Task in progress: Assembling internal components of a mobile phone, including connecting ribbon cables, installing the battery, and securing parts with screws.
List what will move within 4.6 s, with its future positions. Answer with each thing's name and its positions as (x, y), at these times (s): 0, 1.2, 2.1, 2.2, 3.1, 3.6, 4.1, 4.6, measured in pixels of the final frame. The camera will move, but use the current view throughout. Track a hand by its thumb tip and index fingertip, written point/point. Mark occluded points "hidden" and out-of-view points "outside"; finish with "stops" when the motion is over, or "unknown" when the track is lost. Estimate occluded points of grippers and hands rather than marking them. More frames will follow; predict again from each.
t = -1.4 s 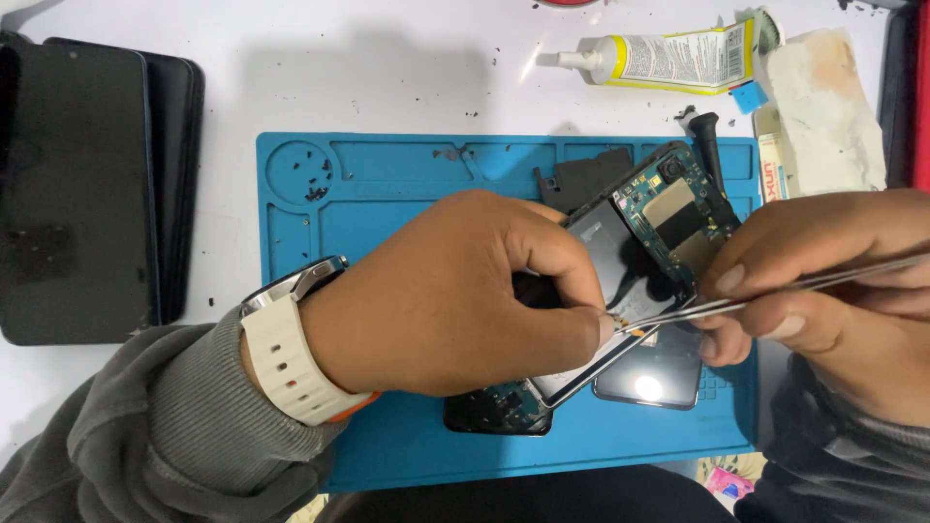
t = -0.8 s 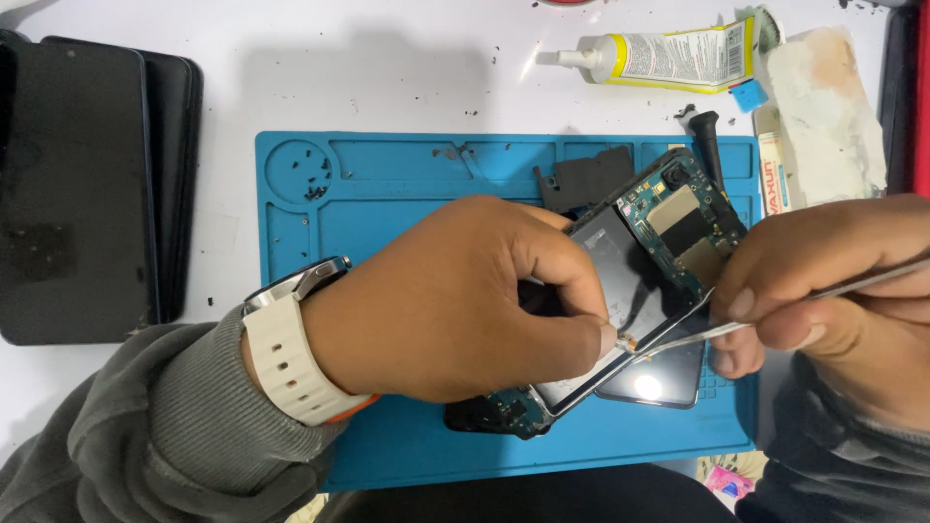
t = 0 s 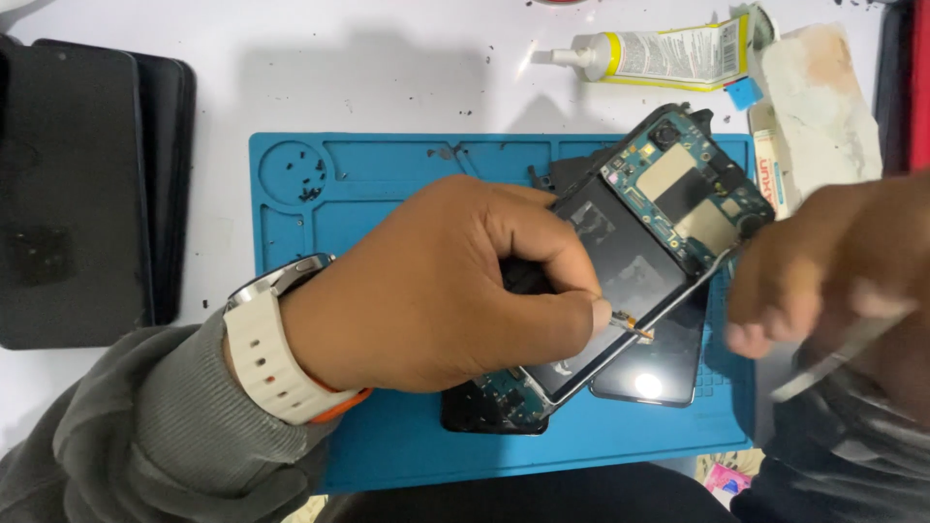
open phone chassis with circuit boards: (622, 269) (582, 355) (594, 348) (596, 350) (607, 361) (605, 373) (600, 370) (596, 351)
metal tweezers: (850, 346) (777, 279) (734, 295) (734, 294) (715, 345) (768, 339) (756, 264) (716, 250)
left hand: (592, 308)/(561, 349) (581, 347)/(625, 250) (573, 357)/(600, 313) (582, 347)/(600, 312) (587, 330)/(592, 329) (602, 334)/(626, 335) (602, 328)/(598, 337) (591, 313)/(580, 325)
right hand: (870, 306)/(843, 315) (722, 285)/(691, 239) (701, 317)/(664, 278) (698, 317)/(664, 278) (707, 362)/(651, 316) (716, 354)/(680, 306) (675, 303)/(671, 301) (656, 291)/(659, 294)

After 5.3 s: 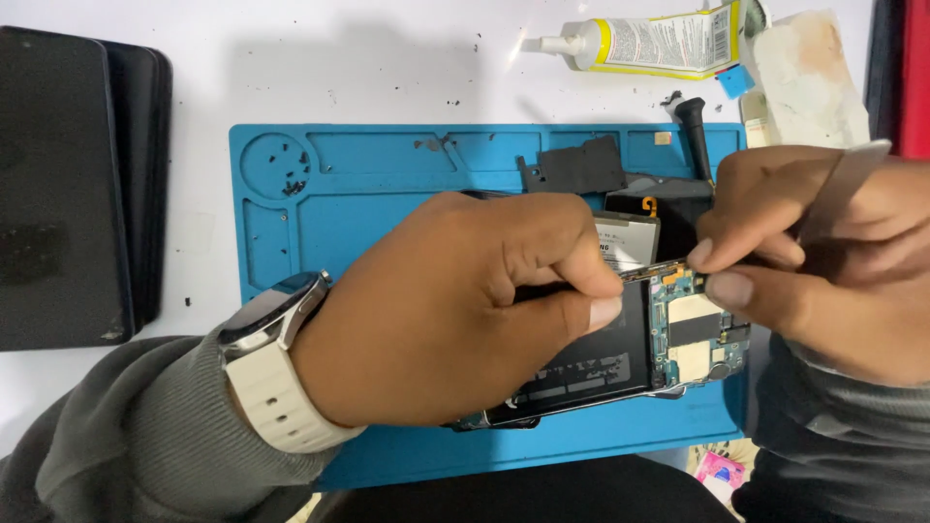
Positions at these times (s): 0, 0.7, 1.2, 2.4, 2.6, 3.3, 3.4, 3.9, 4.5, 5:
open phone chassis with circuit boards: (599, 353) (550, 163) (541, 127) (608, 166) (607, 176) (613, 172) (612, 171) (466, 43) (432, 17) (441, 26)
metal tweezers: (831, 200) (700, 155) (681, 137) stops
white Samsung battery: (622, 247) (622, 247) (622, 278) (603, 229) (603, 217) (617, 194) (616, 192) (480, 54) (450, 30) (457, 38)
black phone screen panel: (653, 327) (653, 327) (653, 327) (653, 327) (653, 327) (653, 327) (653, 327) (653, 327) (643, 277) (644, 276)
left hand: (605, 299)/(585, 315) (504, 114)/(498, 29) (496, 88)/(505, 51) (562, 160)/(577, 140) (593, 173)/(592, 143) (584, 171)/(580, 123) (586, 167)/(581, 115) (438, 42)/outside (396, 17)/outside (408, 23)/outside
right hand: (703, 266)/(694, 265) (680, 169)/(702, 107) (595, 343)/(622, 204) (638, 230)/(656, 145) (625, 211)/(663, 155) (635, 229)/(721, 52) (637, 229)/(726, 55) (581, 288)/(572, 241) (545, 283)/(533, 252) (519, 277)/(501, 241)

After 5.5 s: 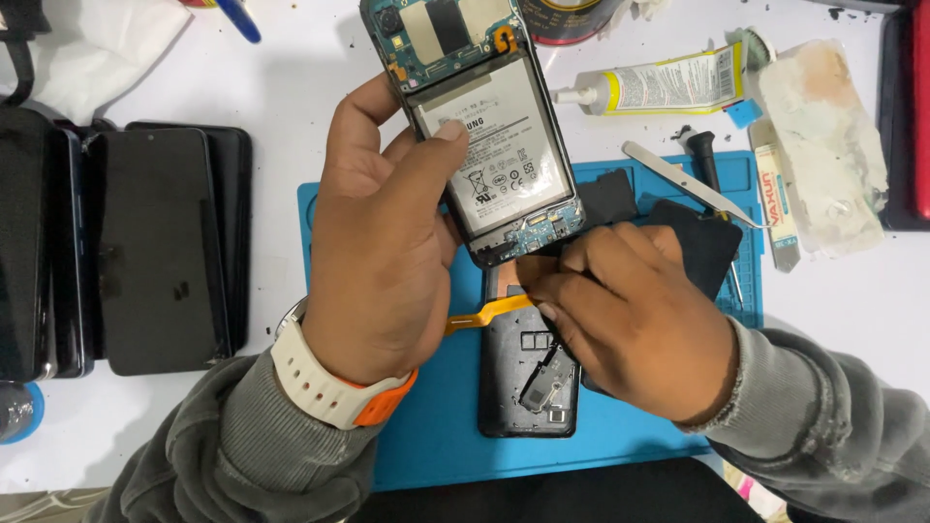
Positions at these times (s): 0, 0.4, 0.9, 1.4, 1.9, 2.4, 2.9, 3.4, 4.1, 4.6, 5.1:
open phone chassis with circuit boards: (477, 119) (470, 125) (499, 139) (549, 167) (551, 163) (557, 172) (570, 201) (564, 201) (552, 196) (547, 198) (556, 215)
white Samsung battery: (490, 147) (485, 144) (511, 162) (554, 194) (553, 195) (559, 205) (568, 233) (562, 232) (555, 225) (552, 226) (561, 247)
orange ribbon cable: (484, 312) (484, 316) (621, 256) (564, 241) (564, 246) (571, 239) (559, 235) (559, 232) (552, 222) (552, 221) (562, 237)
black phone screen panel: (695, 261) (686, 261) (643, 311) stops
left hand: (450, 132)/(427, 73) (434, 124)/(421, 70) (475, 153)/(450, 81) (548, 245)/(510, 94) (543, 244)/(509, 84) (556, 244)/(521, 96) (563, 245)/(543, 126) (557, 250)/(540, 127) (547, 243)/(524, 124) (548, 245)/(523, 148) (563, 224)/(543, 171)
right hand: (550, 288)/(530, 286) (529, 305)/(534, 303) (711, 277)/(726, 265) (624, 321)/(626, 272) (688, 308)/(680, 264) (643, 309)/(648, 291) (650, 327)/(624, 296) (620, 355)/(595, 305) (584, 350)/(583, 310) (595, 321)/(582, 308) (587, 336)/(588, 324)

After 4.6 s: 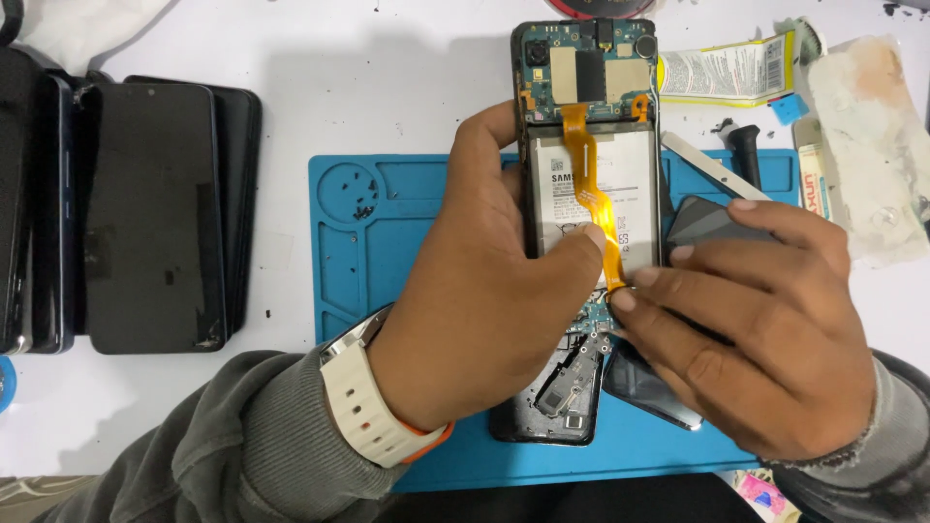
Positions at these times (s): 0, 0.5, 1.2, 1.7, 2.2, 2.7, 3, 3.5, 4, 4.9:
open phone chassis with circuit boards: (591, 177) (602, 195) (649, 260) (637, 283) (574, 172) (526, 157) (506, 142) (508, 142) (578, 208) (637, 320)
white Samsung battery: (594, 209) (605, 232) (632, 287) (627, 290) (575, 210) (531, 188) (516, 167) (516, 168) (577, 245) (616, 358)
orange ribbon cable: (596, 203) (604, 222) (635, 272) (642, 283) (568, 208) (518, 186) (505, 167) (508, 169) (574, 238) (610, 350)
small black plastic bracket: hidden hidden hidden hidden (598, 319) (598, 319) (598, 319) (629, 310) (790, 222) (873, 200)
left hand: (591, 229)/(566, 121) (614, 205)/(588, 147) (642, 277)/(641, 219) (644, 300)/(628, 268) (563, 134)/(558, 119) (488, 88)/(503, 66) (458, 77)/(465, 97) (462, 80)/(473, 91) (565, 145)/(579, 159) (655, 255)/(678, 262)
right hand: (631, 319)/(619, 303) (620, 336)/(625, 321) (662, 368)/(664, 236) (644, 355)/(661, 240) (849, 276)/(854, 137) (620, 322)/(620, 302) (592, 321)/(604, 234) (623, 304)/(648, 281) (845, 176)/(838, 162) (848, 205)/(879, 176)

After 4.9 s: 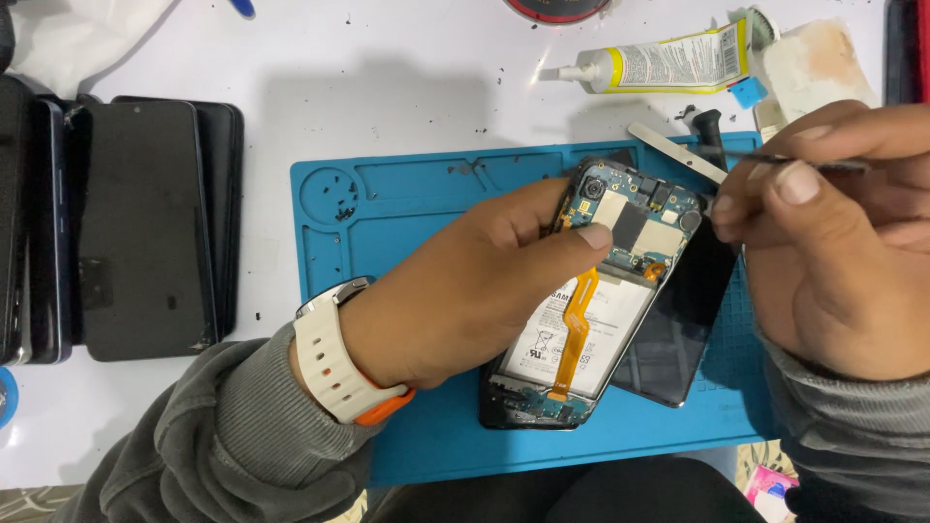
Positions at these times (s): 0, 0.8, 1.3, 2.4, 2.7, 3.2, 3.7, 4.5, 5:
open phone chassis with circuit boards: (599, 295) (594, 310) (597, 314) (592, 344) (588, 359) (587, 348) (591, 334) (508, 274) (490, 253)
white Samsung battery: (581, 333) (577, 346) (580, 348) (581, 377) (572, 392) (571, 381) (578, 371) (503, 310) (489, 285)
orange ribbon cable: (575, 325) (583, 338) (585, 345) (576, 370) (579, 388) (574, 377) (578, 367) (497, 300) (485, 275)
small black plastic bracket: (792, 163) (681, 203) (648, 214) (642, 258) (633, 259) (642, 266) (641, 242) (541, 163) (515, 137)
left hand: (607, 231)/(636, 239) (590, 174)/(664, 291) (605, 183)/(674, 298) (620, 235)/(546, 300) (611, 249)/(544, 303) (628, 247)/(542, 302) (604, 223)/(526, 285) (518, 147)/(519, 193) (490, 121)/(507, 136)
right hand: (789, 175)/(816, 146) (693, 201)/(719, 185) (671, 216)/(673, 193) (657, 267)/(645, 213) (650, 259)/(626, 237) (654, 272)/(626, 246) (683, 244)/(659, 227) (773, 133)/(745, 116) (736, 133)/(752, 132)

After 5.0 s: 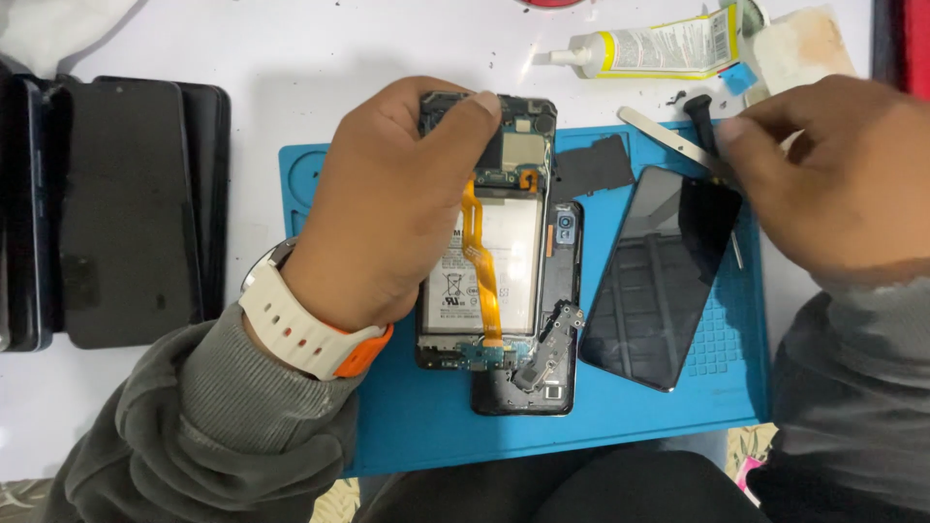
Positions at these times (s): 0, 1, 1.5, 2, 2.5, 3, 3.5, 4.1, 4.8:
open phone chassis with circuit boards: (484, 235) (430, 187) (433, 192) (437, 191) (514, 274) (540, 336) (540, 336) (556, 345) (560, 349)
white Samsung battery: (482, 267) (427, 224) (430, 227) (434, 227) (510, 304) (525, 371) (528, 371) (547, 378) (551, 383)
orange ribbon cable: (478, 257) (425, 214) (429, 217) (431, 218) (508, 293) (526, 360) (531, 362) (549, 370) (552, 375)
small black plastic bracket: (509, 110) (449, 59) (451, 64) (454, 64) (544, 162) (594, 242) (594, 245) stops
black and yellow screwdriver: (715, 163) (738, 166) (630, 249) (637, 249) (777, 227) (787, 214) (787, 216) (661, 260) (664, 249)
left hand: (483, 99)/(501, 116) (417, 53)/(439, 57) (418, 63)/(441, 76) (424, 60)/(443, 61) (521, 154)/(531, 176) (572, 226)/(607, 237) (571, 224)/(612, 230) (591, 231)/(623, 244) (588, 236)/(626, 247)
right hand: (728, 119)/(744, 119) (790, 116)/(764, 119) (668, 262)/(683, 169) (670, 253)/(689, 164) (885, 206)/(825, 170) (898, 250)/(842, 163) (893, 230)/(840, 167) (620, 267)/(615, 247) (658, 242)/(644, 233)

